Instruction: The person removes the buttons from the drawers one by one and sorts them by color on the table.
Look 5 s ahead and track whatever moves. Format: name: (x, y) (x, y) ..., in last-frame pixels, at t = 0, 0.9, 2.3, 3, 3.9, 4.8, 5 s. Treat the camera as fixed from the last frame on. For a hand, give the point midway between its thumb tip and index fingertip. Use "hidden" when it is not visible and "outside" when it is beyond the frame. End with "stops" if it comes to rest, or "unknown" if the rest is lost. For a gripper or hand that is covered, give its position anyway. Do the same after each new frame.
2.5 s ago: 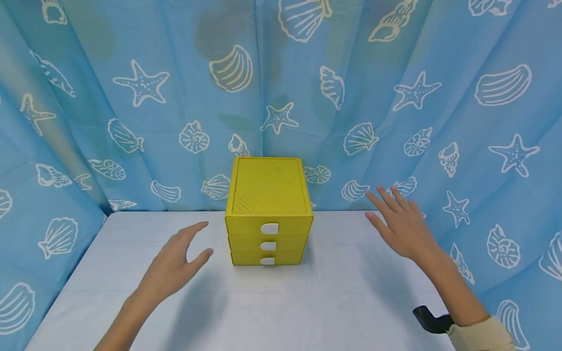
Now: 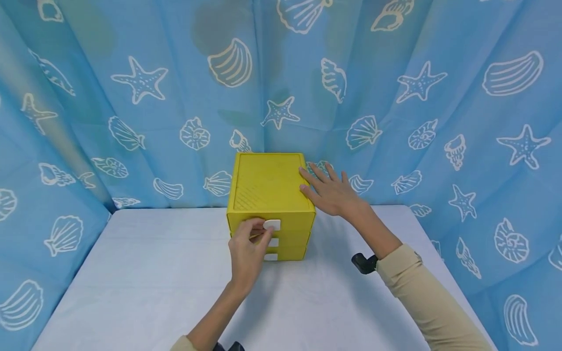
yellow drawer with white handle: (271, 222) (272, 230) (271, 250) stops
left hand: (276, 225) (276, 242) (273, 281) (248, 258) (261, 249) stops

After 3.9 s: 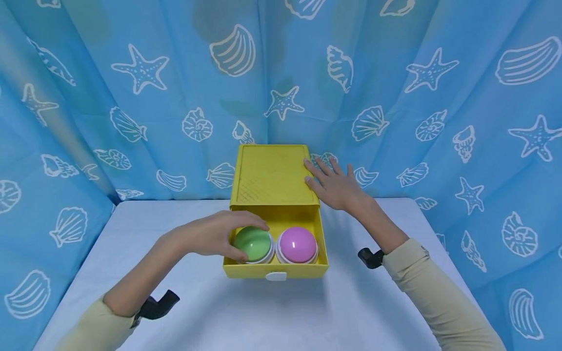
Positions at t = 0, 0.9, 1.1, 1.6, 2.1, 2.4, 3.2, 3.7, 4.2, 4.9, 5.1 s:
green dome button: (254, 245) (257, 245) (257, 244) (248, 227) (204, 219) (184, 226) (179, 241) (181, 234) stops
left hand: (265, 242) (263, 244) (264, 242) (256, 222) (218, 216) (196, 220) (189, 234) (191, 227) (192, 225) (191, 211) (194, 203)

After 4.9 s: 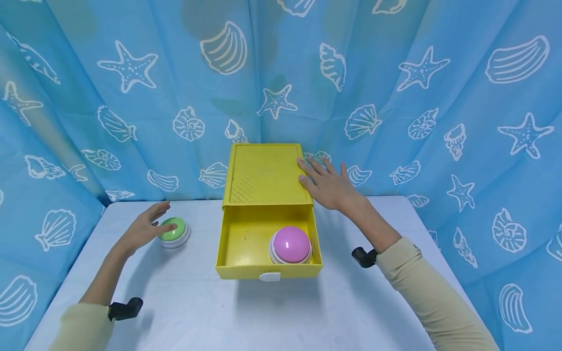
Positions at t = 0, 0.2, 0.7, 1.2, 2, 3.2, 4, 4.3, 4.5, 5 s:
pink dome button: (291, 246) (291, 246) (291, 246) (291, 246) (291, 246) (291, 245) (270, 227) (239, 214) (217, 210) (170, 221)
left hand: (183, 211) (187, 203) (216, 201) (264, 222) (291, 236) (298, 241) (275, 223) (246, 211) (223, 207) (179, 216)

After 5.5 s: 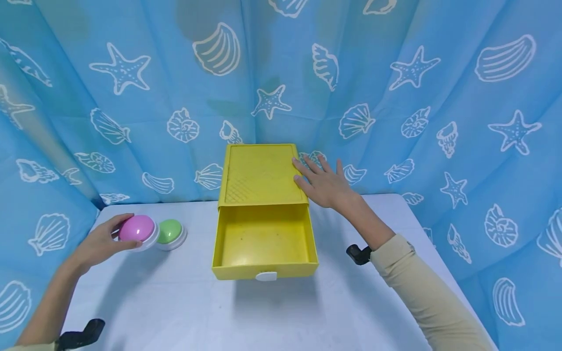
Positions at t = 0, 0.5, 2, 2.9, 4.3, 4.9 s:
left hand: (150, 227) (143, 230) (139, 230) (141, 231) (242, 286) (261, 282)

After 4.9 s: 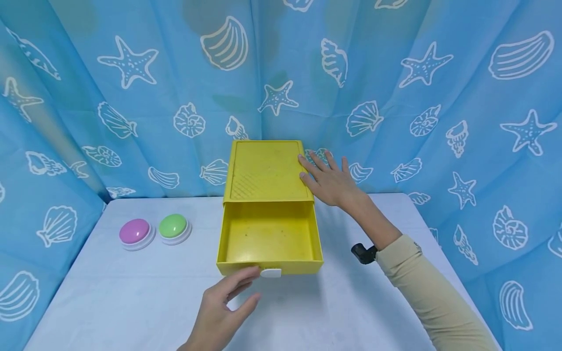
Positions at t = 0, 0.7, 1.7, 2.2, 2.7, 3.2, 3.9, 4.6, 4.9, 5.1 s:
yellow drawer with white handle: (270, 240) (272, 238) (270, 224) (270, 218) (269, 212) stops
left hand: (266, 279) (274, 270) (273, 238) (273, 226) (273, 216) (270, 219) (272, 231) stops

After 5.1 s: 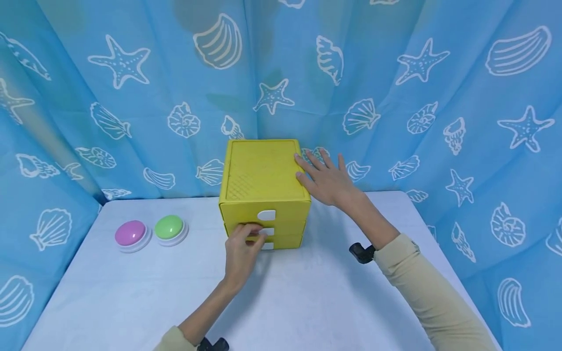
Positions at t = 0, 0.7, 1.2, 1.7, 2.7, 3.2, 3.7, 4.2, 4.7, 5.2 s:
yellow drawer with white handle: (266, 230) (265, 232) (266, 240) (267, 246) (266, 254) (268, 257) stops
left hand: (270, 230) (270, 235) (270, 249) (270, 260) (268, 276) (267, 286) (268, 290) (266, 291) (254, 270) (259, 249)

